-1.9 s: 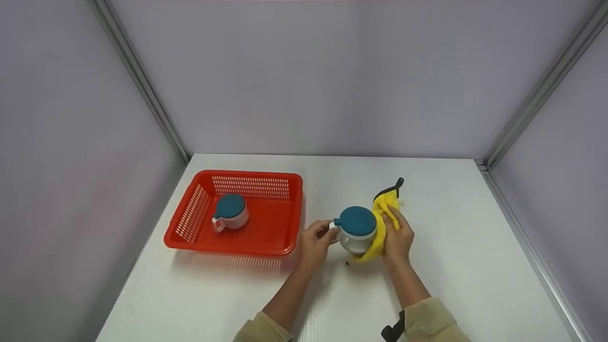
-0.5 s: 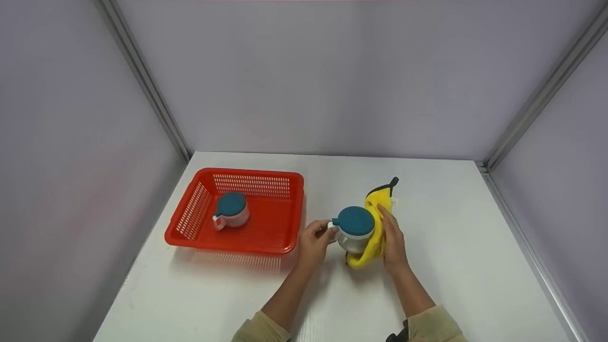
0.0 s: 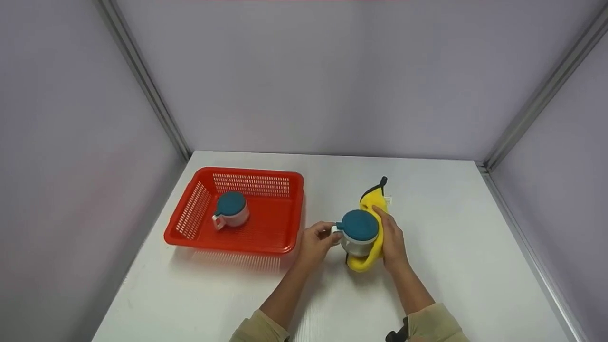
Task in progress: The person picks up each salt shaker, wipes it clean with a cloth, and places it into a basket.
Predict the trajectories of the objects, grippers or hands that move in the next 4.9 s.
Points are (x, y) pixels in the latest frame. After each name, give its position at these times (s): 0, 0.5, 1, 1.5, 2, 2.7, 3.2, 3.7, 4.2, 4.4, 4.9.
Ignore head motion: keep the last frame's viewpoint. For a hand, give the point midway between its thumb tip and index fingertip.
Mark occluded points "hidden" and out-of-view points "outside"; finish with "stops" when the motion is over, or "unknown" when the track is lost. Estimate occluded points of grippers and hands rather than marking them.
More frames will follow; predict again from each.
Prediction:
white salt shaker with teal lid: (359, 233) (360, 235) (363, 240) (358, 232) (354, 226) (352, 226) (346, 220) stops
yellow cloth with black trim: (375, 228) (377, 237) (380, 242) (377, 229) (374, 226) (373, 228) (371, 227) (367, 231) stops
right hand: (376, 210) (373, 213) (370, 214) (379, 210) (381, 211) (377, 216) (368, 221) (362, 225) stops

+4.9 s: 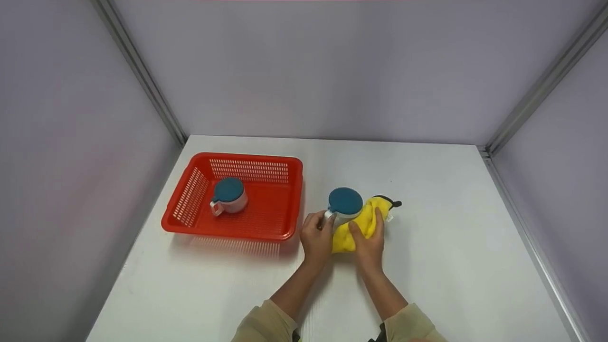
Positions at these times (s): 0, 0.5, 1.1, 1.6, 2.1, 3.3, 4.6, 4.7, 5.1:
white salt shaker with teal lid: (345, 206) (343, 205) (343, 205) (343, 205) (343, 204) (346, 205) (353, 216) stops
yellow cloth with black trim: (365, 220) (364, 220) (362, 222) (362, 222) (361, 223) (363, 224) (382, 202) (380, 202) (377, 215)

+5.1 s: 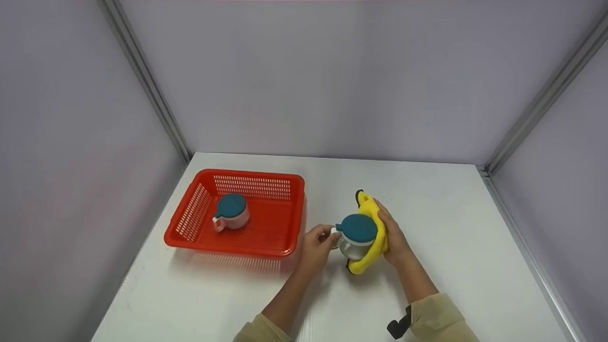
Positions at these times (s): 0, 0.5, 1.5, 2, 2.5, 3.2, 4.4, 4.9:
white salt shaker with teal lid: (357, 236) (359, 239) (360, 246) (360, 246) (358, 244) (348, 234) (288, 209) (267, 212)
yellow cloth with black trim: (377, 232) (378, 239) (378, 248) (379, 247) (378, 247) (379, 242) (381, 247) (381, 247)
left hand: (338, 232) (340, 234) (342, 246) (342, 245) (339, 241) (329, 232) (270, 217) (249, 220)
right hand: (376, 205) (372, 209) (372, 220) (375, 222) (376, 223) (371, 224) (372, 235) (373, 235)

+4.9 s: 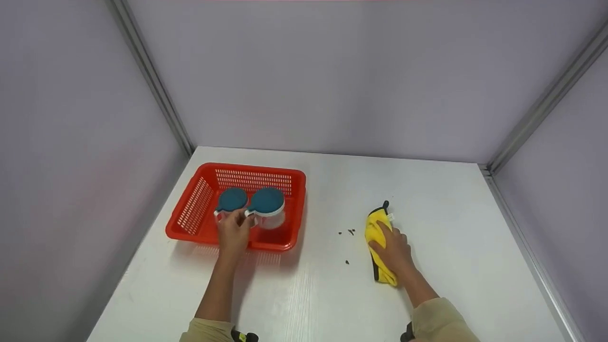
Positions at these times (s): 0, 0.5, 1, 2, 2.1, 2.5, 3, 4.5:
left hand: (250, 214) (245, 214) (245, 211) (251, 218) (251, 219) (253, 220) (253, 220) (270, 211)
right hand: (373, 232) (373, 231) (373, 231) (374, 232) (374, 232) (374, 231) (377, 227) (389, 225)

